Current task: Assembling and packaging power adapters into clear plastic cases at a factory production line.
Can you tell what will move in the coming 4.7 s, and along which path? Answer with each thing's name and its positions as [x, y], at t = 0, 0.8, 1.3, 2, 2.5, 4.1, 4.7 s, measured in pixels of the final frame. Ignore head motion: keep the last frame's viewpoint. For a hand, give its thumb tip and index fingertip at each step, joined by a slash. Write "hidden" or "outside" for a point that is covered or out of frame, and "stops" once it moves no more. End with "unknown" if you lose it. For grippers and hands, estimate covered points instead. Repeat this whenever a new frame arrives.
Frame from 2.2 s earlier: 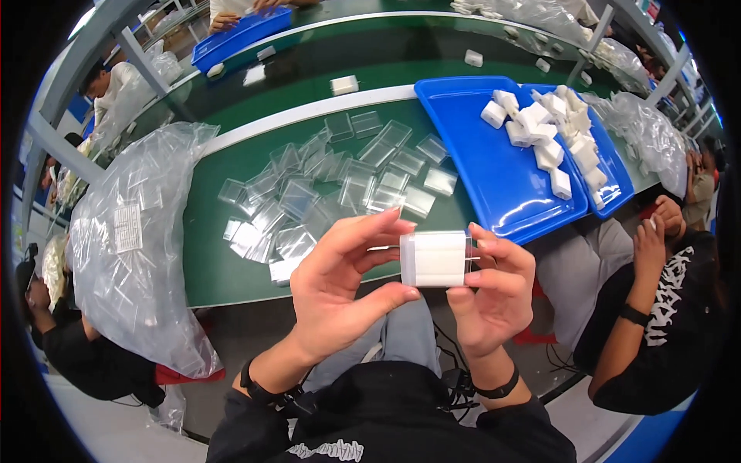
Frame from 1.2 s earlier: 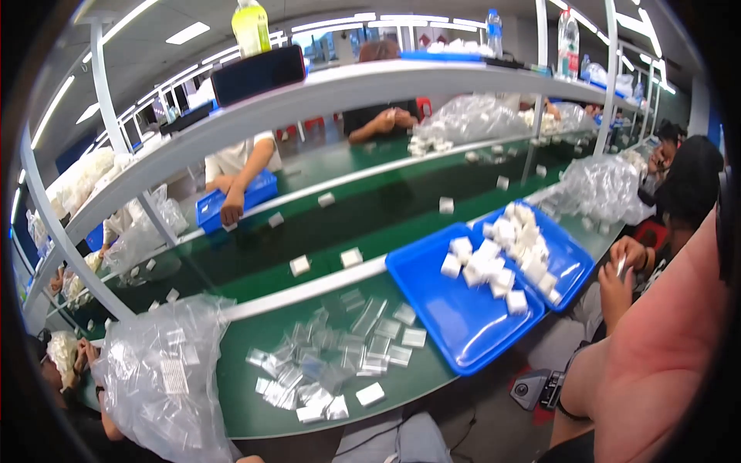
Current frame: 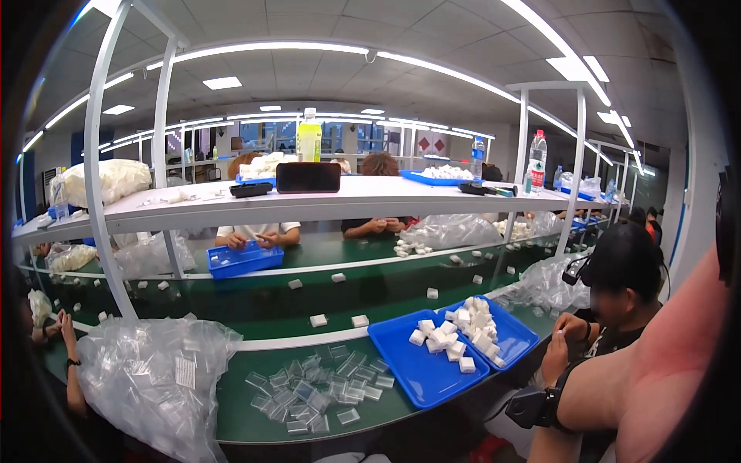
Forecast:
left hand: outside outside/[387, 459] outside outside outside outside [285, 335]/[279, 328]

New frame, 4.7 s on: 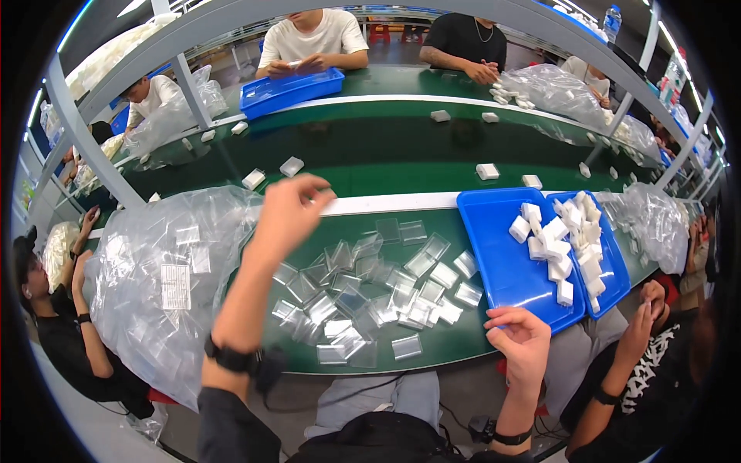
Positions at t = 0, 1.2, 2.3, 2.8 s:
white power adapter: [292, 167] [454, 288] [445, 289] [442, 290]
left hand: [332, 199]/[324, 185] [423, 312]/[404, 238] [420, 312]/[405, 241] [420, 311]/[398, 237]
right hand: [489, 333]/[494, 320] [571, 318]/[531, 267] [545, 324]/[490, 280] [572, 323]/[502, 263]

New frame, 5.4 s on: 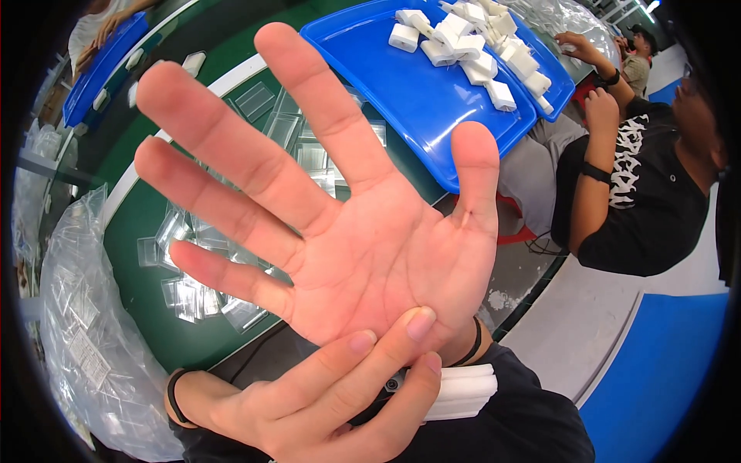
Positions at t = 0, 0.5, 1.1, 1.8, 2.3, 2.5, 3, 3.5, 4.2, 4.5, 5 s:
white power adapter: [460, 391] [472, 395] [490, 400] [497, 371] [492, 343] [495, 328] [503, 329] [514, 325] [519, 347] [519, 346] [519, 340]
left hand: [433, 427]/[494, 448] [451, 462]/outside [451, 428]/[477, 413] [465, 364]/[563, 425] [470, 361]/[553, 402] [485, 357]/[565, 365] [481, 359]/[536, 344] [468, 354]/[549, 357] [475, 358]/[532, 382] [481, 359]/[551, 365] [483, 353]/[572, 364]

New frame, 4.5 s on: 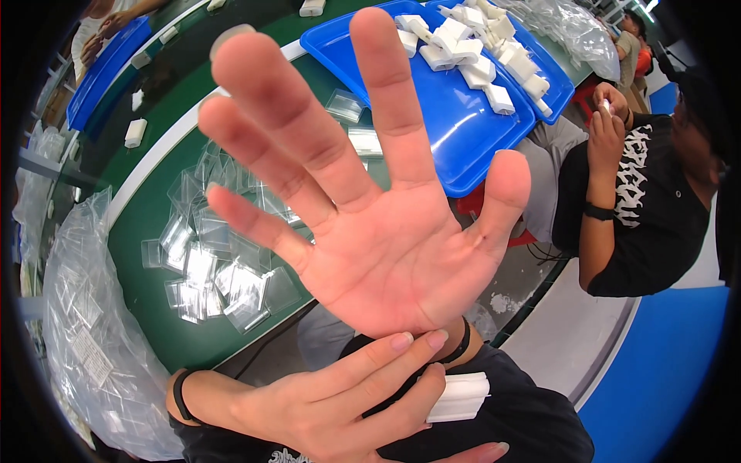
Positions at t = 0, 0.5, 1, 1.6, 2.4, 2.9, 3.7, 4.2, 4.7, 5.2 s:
white power adapter: [459, 397] [458, 392] [311, 208] [431, 177] [406, 222] [390, 227] [379, 228] [482, 258] [417, 244] [360, 242]
clear plastic case: [304, 264] [304, 264] [304, 264] [304, 264] [307, 217] [313, 219] [316, 223] [444, 256] [349, 235] [301, 237]
left hand: [424, 399]/[480, 425] [425, 396]/[502, 429] [341, 275]/[204, 167] [327, 277]/[310, 243] [327, 254]/[294, 158] [325, 257]/[298, 161] [328, 264]/[310, 178] [85, 355]/[256, 146] [177, 269]/[269, 197] [282, 239]/[301, 200]
right hand: [527, 165]/[412, 27] [433, 143]/[371, 122] [412, 183]/[365, 166] [427, 191]/[439, 157] [397, 247]/[399, 194] [368, 259]/[394, 209] [373, 241]/[378, 206] [472, 309]/[506, 233] [426, 275]/[444, 211] [356, 253]/[361, 210]

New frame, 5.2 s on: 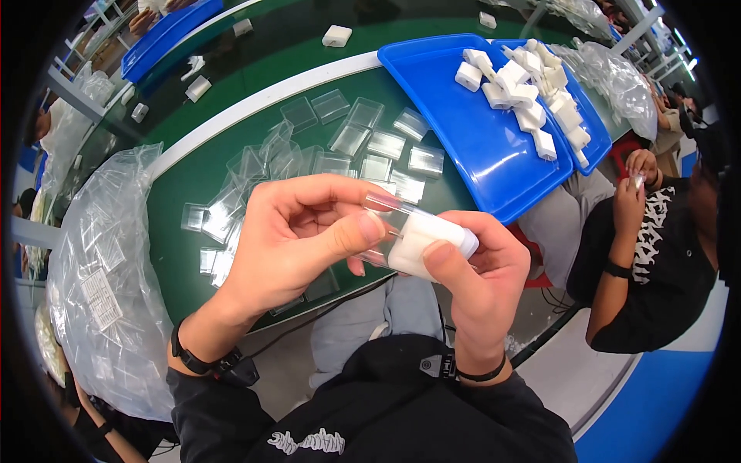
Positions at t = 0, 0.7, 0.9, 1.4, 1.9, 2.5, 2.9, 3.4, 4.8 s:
white power adapter: [431, 245] [450, 253] [445, 258] [394, 195] [414, 254] [416, 243] [426, 260] [416, 268] [424, 267]
clear plastic case: [391, 230] [392, 248] [399, 251] [386, 196] [417, 258] [421, 243] [432, 260] [422, 268] [434, 268]
left hand: [378, 228]/[388, 198] [388, 303]/[385, 260] [386, 308]/[386, 264] [380, 255]/[358, 192] [391, 258]/[381, 203] [393, 266]/[381, 203] [398, 279]/[403, 223] [393, 290]/[400, 252] [410, 292]/[415, 238]
right hand: [428, 254]/[435, 220] [453, 311]/[485, 244] [449, 320]/[497, 241] [410, 300]/[477, 167] [457, 240]/[442, 157] [573, 249]/[508, 226] [578, 237]/[523, 255] [588, 255]/[526, 289] [574, 290]/[506, 303]

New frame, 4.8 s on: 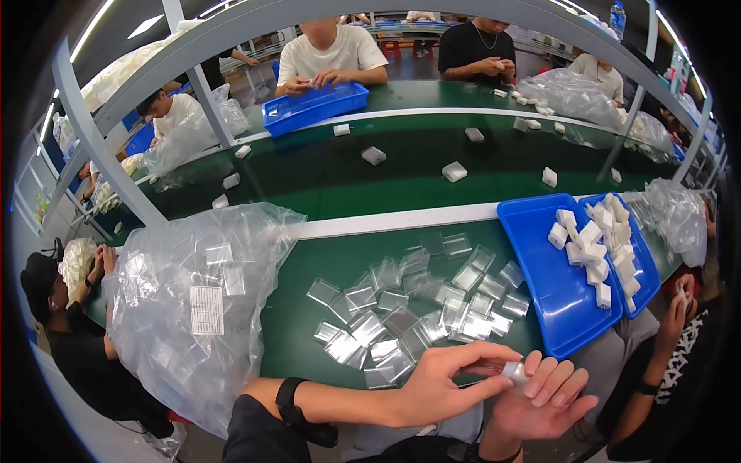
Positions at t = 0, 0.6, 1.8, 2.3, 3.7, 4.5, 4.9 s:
white power adapter: [518, 374] [512, 386] [508, 381] [517, 381] [501, 398] [516, 382] [510, 360]
clear plastic case: [521, 376] [515, 388] [511, 381] [521, 380] [504, 398] [518, 382] [512, 358]
left hand: [503, 389]/[516, 356] [496, 385]/[508, 370] [492, 393]/[500, 367] [493, 381]/[500, 363] [485, 404]/[494, 378] [475, 375]/[490, 375] [480, 367]/[486, 358]
right hand: [600, 392]/[560, 398] [587, 381]/[549, 401] [619, 377]/[563, 400] [595, 323]/[569, 363] [608, 341]/[568, 391] [581, 304]/[557, 358] [573, 288]/[557, 327]

